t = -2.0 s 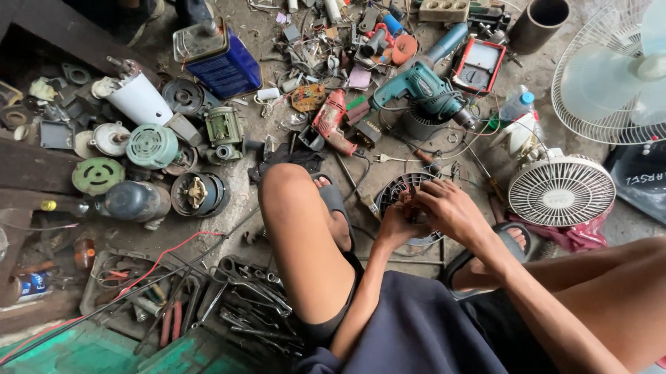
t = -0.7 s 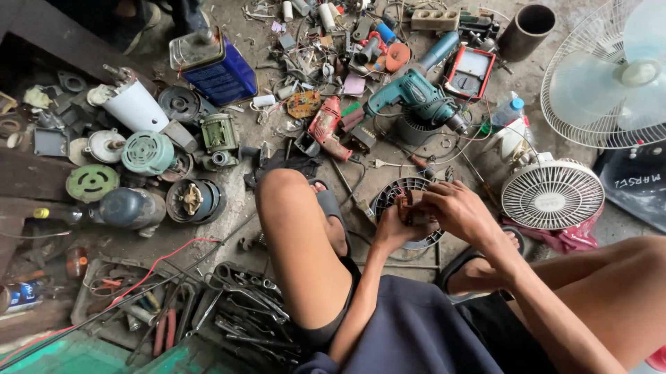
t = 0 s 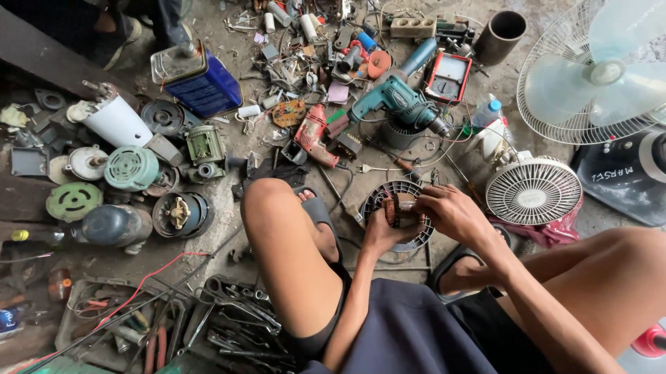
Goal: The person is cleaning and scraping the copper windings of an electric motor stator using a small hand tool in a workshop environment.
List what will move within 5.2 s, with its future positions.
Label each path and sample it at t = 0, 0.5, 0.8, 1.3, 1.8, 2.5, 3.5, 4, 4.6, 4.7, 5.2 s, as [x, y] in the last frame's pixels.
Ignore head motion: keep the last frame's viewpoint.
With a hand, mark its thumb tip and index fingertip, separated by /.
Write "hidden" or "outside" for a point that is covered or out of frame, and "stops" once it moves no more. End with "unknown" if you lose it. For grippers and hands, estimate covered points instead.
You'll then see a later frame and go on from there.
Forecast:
copper-wound motor stator: [402, 211] [402, 215] [408, 212] [406, 212] [404, 214] [405, 214] [431, 223] [439, 230] [432, 226] [431, 227] [436, 231]
small metal scraper blade: [420, 211] [438, 197] [447, 188] [441, 190] [440, 194] [436, 196] [473, 182] [474, 183] [470, 184] stops
left hand: [421, 230]/[409, 221] [427, 233]/[410, 218] [434, 232]/[417, 215] [430, 221]/[419, 215] [429, 225]/[417, 215] [430, 229]/[416, 213] [455, 268]/[440, 238] [467, 275]/[444, 250] [458, 268]/[443, 234] [457, 269]/[443, 235] [461, 279]/[448, 242]
right hand: [420, 211]/[421, 212] [450, 203]/[453, 201] [458, 196]/[458, 190] [442, 201]/[441, 186] [438, 201]/[441, 196] [441, 203]/[436, 201] [483, 179]/[476, 180] [480, 180]/[477, 178] [474, 179]/[476, 178] [480, 183]/[476, 179] [473, 183]/[476, 181]

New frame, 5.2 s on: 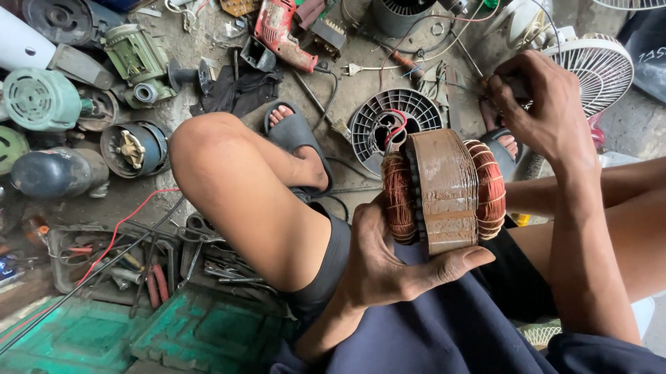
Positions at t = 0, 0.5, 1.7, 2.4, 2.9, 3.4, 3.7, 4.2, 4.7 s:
copper-wound motor stator: [443, 191] [399, 127] [393, 132] [392, 130] [397, 134] [398, 129] [395, 129] [394, 133] [391, 135]
small metal scraper blade: [489, 89] [451, 124] [419, 138] [418, 132] [418, 131] [412, 129] [416, 134] [409, 139] [405, 143]
left hand: [475, 264]/[461, 208] [427, 156]/[417, 127] [421, 163]/[404, 139] [421, 157]/[404, 142] [417, 152]/[405, 148] [420, 149]/[406, 145] [415, 151]/[405, 147] [414, 156]/[408, 154] [402, 163]/[397, 153]
right hand: [498, 88]/[503, 86] [438, 126]/[451, 117] [418, 146]/[419, 133] [411, 144]/[419, 137] [408, 147]/[423, 139] [398, 140]/[419, 139] [404, 145]/[419, 140] [406, 150]/[413, 145] [401, 150]/[407, 146]

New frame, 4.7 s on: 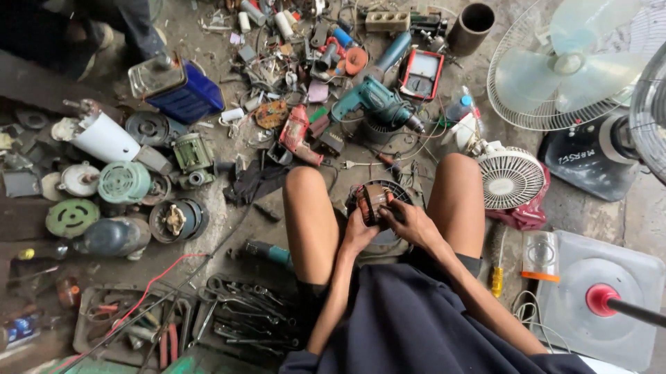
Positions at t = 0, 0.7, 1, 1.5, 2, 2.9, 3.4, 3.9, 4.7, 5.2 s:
copper-wound motor stator: [375, 204] [374, 199] [372, 200] [372, 196] [372, 190] [373, 195] [370, 195] [372, 197] stops
small metal scraper blade: [385, 209] [388, 203] [386, 200] [388, 202] [392, 195] [390, 193] [390, 190] [384, 196] [388, 194] [391, 203]
left hand: [384, 225]/[380, 217] [380, 223]/[376, 218] [381, 220]/[375, 214] [385, 216]/[378, 206] [388, 211]/[376, 198] [390, 212]/[376, 209] [390, 215]/[378, 207] [396, 219]/[381, 211] [395, 215]/[384, 209] [384, 220]/[378, 218]
right hand: [382, 213]/[387, 212] [379, 209]/[390, 216] [384, 208]/[394, 208] [383, 212]/[390, 200] [390, 204]/[398, 195] [387, 204]/[393, 195] [393, 203]/[397, 191] [385, 206]/[385, 195] [385, 206]/[395, 197] [382, 209]/[397, 204]

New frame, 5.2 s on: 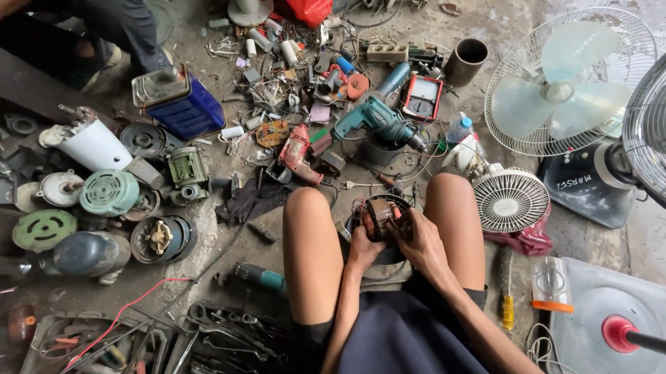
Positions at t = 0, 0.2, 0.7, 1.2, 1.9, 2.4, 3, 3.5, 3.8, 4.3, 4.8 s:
left hand: [388, 243]/[382, 241] [388, 241]/[384, 237] [406, 236]/[391, 234] [394, 229]/[388, 231] [394, 240]/[384, 237] [392, 237]/[384, 234] [393, 232]/[385, 230] [391, 239]/[384, 239] stops
right hand: [387, 229]/[402, 225] [389, 230]/[402, 226] [397, 225]/[393, 213] [383, 221]/[399, 218] [385, 224]/[401, 227] [379, 214]/[397, 219] [375, 208]/[393, 211] [381, 220]/[398, 229] [379, 222]/[395, 221] [378, 223]/[389, 219] [383, 225]/[385, 219]

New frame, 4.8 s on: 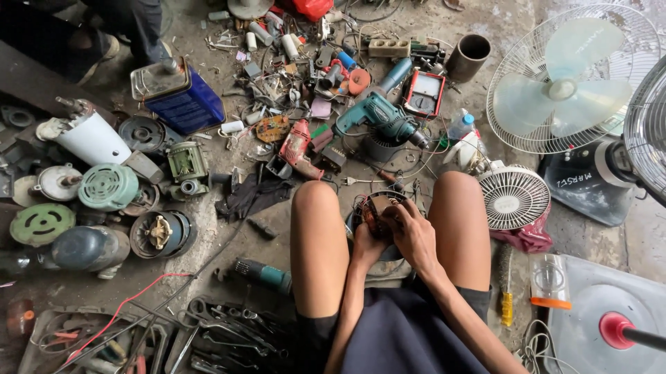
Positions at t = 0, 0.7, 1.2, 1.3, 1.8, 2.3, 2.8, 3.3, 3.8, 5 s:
right hand: [385, 220]/[387, 215] [386, 218]/[388, 213] [387, 216]/[393, 211] [386, 217]/[393, 211] [379, 214]/[395, 210] [379, 226]/[398, 220] [380, 213]/[395, 211] [383, 230]/[401, 229] [380, 213]/[396, 215] [386, 209]/[402, 213]

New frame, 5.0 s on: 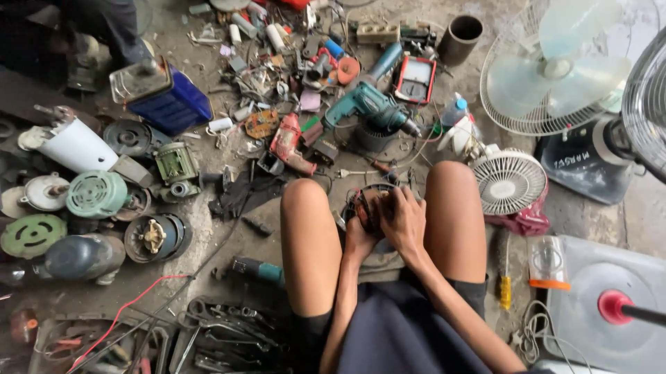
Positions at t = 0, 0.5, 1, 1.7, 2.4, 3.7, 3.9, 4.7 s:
right hand: [375, 200]/[391, 204] [374, 218]/[391, 221] [373, 200]/[389, 207] [372, 215]/[387, 220] [372, 210]/[389, 216] [367, 191]/[382, 185] [371, 213]/[387, 215] [362, 198]/[379, 199]

